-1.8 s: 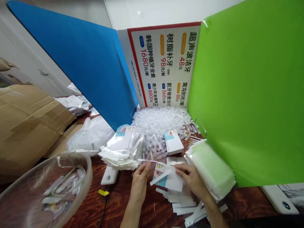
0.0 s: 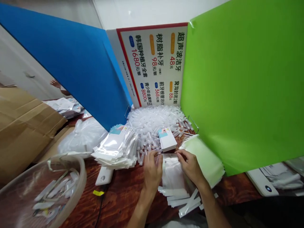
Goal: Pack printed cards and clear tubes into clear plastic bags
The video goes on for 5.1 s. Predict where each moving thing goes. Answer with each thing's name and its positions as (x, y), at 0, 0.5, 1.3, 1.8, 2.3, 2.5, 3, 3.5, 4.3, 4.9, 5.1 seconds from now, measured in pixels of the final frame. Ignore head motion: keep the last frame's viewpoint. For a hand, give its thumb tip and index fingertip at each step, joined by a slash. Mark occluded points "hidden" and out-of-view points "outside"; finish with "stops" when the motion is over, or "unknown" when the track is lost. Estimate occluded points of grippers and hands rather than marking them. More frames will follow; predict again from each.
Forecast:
white and blue printed card: (167, 137) (167, 137) (167, 137) (167, 137) (167, 137) (167, 137) (167, 137) (166, 136) (170, 174) (160, 163) (148, 159)
clear plastic bag: hidden hidden hidden hidden hidden hidden (169, 172) (156, 171) (146, 167) (144, 164) (149, 160)
left hand: (161, 156)/(160, 152) (163, 171)/(160, 164) (146, 162)/(147, 156) (147, 172)/(148, 166) (93, 195)/(99, 208) (108, 190)/(111, 205) (162, 177)/(160, 169) (154, 171)/(149, 166) (141, 159)/(135, 153) (142, 159)/(139, 157) (148, 159)/(140, 152)
right hand: (177, 153)/(174, 154) (159, 125)/(158, 123) (149, 142)/(150, 140) (146, 178)/(145, 179) (142, 214)/(138, 203) (154, 157)/(151, 150) (171, 142)/(175, 140) (174, 140)/(175, 138) (179, 162)/(175, 160) (170, 154)/(168, 153) (164, 158)/(162, 152)

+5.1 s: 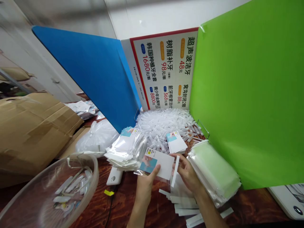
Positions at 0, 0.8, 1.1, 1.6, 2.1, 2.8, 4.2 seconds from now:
white and blue printed card: (157, 163) (127, 138) (126, 140) (124, 140) (124, 140) (124, 140) hidden
clear plastic bag: (158, 165) (126, 140) (126, 142) (124, 142) (124, 142) (124, 142) hidden
white and blue printed card: (176, 141) (176, 141) (176, 141) (176, 141) (175, 141) (181, 190) (126, 147)
clear plastic bag: hidden hidden hidden hidden (165, 181) (156, 175) (129, 154)
left hand: (157, 163)/(149, 156) (125, 138)/(117, 135) (122, 139)/(117, 138) (176, 179)/(170, 171) (163, 174)/(162, 168) (154, 163)/(149, 162) (129, 148)/(126, 147)
right hand: (173, 163)/(171, 157) (182, 151)/(176, 143) (175, 157)/(176, 144) (181, 144)/(185, 141) (182, 144)/(184, 141) (185, 174)/(182, 174) (180, 162)/(177, 158)

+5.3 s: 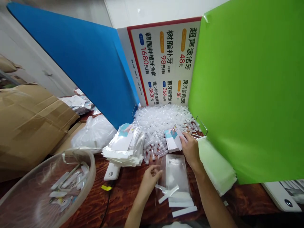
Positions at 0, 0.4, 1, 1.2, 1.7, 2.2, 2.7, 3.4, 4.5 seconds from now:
white and blue printed card: (178, 137) (172, 171) (163, 169) (159, 163) (122, 133) (122, 137) stops
clear plastic bag: (164, 179) (154, 172) (150, 169) (150, 163) (124, 139) (121, 139) stops
white and blue printed card: hidden (174, 138) (174, 138) (174, 138) (174, 138) (174, 138) (173, 138) (175, 166) (150, 156)
clear plastic bag: hidden hidden hidden hidden hidden hidden (164, 173) (153, 164) (153, 157)
left hand: (163, 170)/(161, 167) (149, 159)/(143, 159) (147, 158)/(144, 159) (148, 158)/(145, 158) (127, 137)/(122, 137) (157, 162)/(155, 161) (159, 171)/(156, 164) (146, 156)/(142, 153) (147, 156)/(145, 150)
right hand: (182, 136)/(180, 133) (176, 164)/(173, 160) (173, 160)/(171, 160) (171, 159)/(168, 158) (172, 146)/(170, 142) (178, 141)/(182, 139) (178, 143)/(184, 140) (183, 154)/(182, 156) (170, 159)/(169, 152)

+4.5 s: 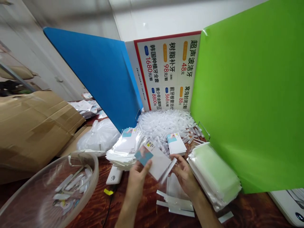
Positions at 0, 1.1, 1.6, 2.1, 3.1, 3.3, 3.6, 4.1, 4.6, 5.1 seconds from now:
white and blue printed card: (153, 160) (125, 142) (125, 142) (125, 142) (125, 142) (125, 142) (125, 142) hidden hidden hidden
clear plastic bag: (155, 161) (124, 144) (124, 144) (124, 144) (124, 144) (124, 144) (124, 144) hidden hidden hidden
white and blue printed card: (176, 142) (176, 142) (176, 140) (178, 141) (171, 168) (165, 163) (150, 158) (125, 142) stops
clear plastic bag: hidden (168, 185) (160, 176) (154, 170) (156, 169) (159, 164) (153, 161) (124, 144) stops
clear plastic bag: hidden hidden hidden hidden hidden hidden hidden hidden (171, 184) (160, 178)
left hand: (149, 159)/(147, 154) (160, 183)/(157, 170) (157, 174)/(157, 179) (150, 164)/(149, 170) (150, 162)/(150, 165) (158, 164)/(158, 162) (152, 162)/(150, 157) (120, 141)/(120, 139) (168, 181)/(163, 167) (158, 173)/(159, 176)
right hand: (172, 164)/(171, 157) (178, 146)/(184, 145) (181, 144)/(183, 140) (185, 143)/(185, 143) (183, 161)/(181, 160) (177, 160)/(176, 158) (171, 160)/(168, 153) (179, 145)/(185, 143) (182, 144)/(185, 139) (184, 143)/(186, 139)

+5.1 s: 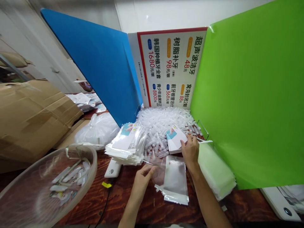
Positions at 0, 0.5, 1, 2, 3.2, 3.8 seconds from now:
white and blue printed card: (177, 137) (177, 140) (167, 161) (126, 134) stops
clear plastic bag: (159, 172) (151, 162) (155, 158) (125, 136) stops
white and blue printed card: hidden hidden (176, 139) (176, 139) (177, 150) (167, 167)
clear plastic bag: hidden hidden hidden hidden (149, 170) (154, 165)
left hand: (157, 167)/(157, 171) (143, 156)/(144, 156) (147, 154)/(147, 153) (122, 132)/(120, 131) (148, 161)/(142, 160) (143, 156)/(138, 154)
right hand: (184, 140)/(185, 136) (184, 141)/(183, 140) (177, 154)/(175, 152) (181, 139)/(185, 137) (187, 150)/(185, 148) (178, 161)/(175, 158)

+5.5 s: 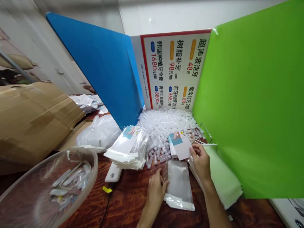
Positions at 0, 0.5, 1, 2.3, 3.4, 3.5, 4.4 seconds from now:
white and blue printed card: (181, 144) (182, 162) (168, 167) (130, 146) (124, 141) stops
clear plastic bag: (170, 181) (151, 170) (157, 166) (130, 152) (123, 142) stops
white and blue printed card: hidden (178, 143) (178, 143) (178, 143) (179, 142) (179, 144) (170, 166)
clear plastic bag: hidden hidden hidden hidden (168, 181) (165, 181) (155, 165)
left hand: (167, 181)/(163, 171) (149, 166)/(147, 169) (156, 167)/(154, 165) (130, 147)/(123, 141) (164, 176)/(163, 168) (162, 176)/(161, 172) (155, 161)/(150, 160)
right hand: (191, 147)/(191, 147) (192, 160)/(190, 160) (179, 163)/(175, 161) (180, 159)/(179, 157) (185, 145)/(185, 143) (186, 145)/(185, 143) (180, 162)/(178, 162)

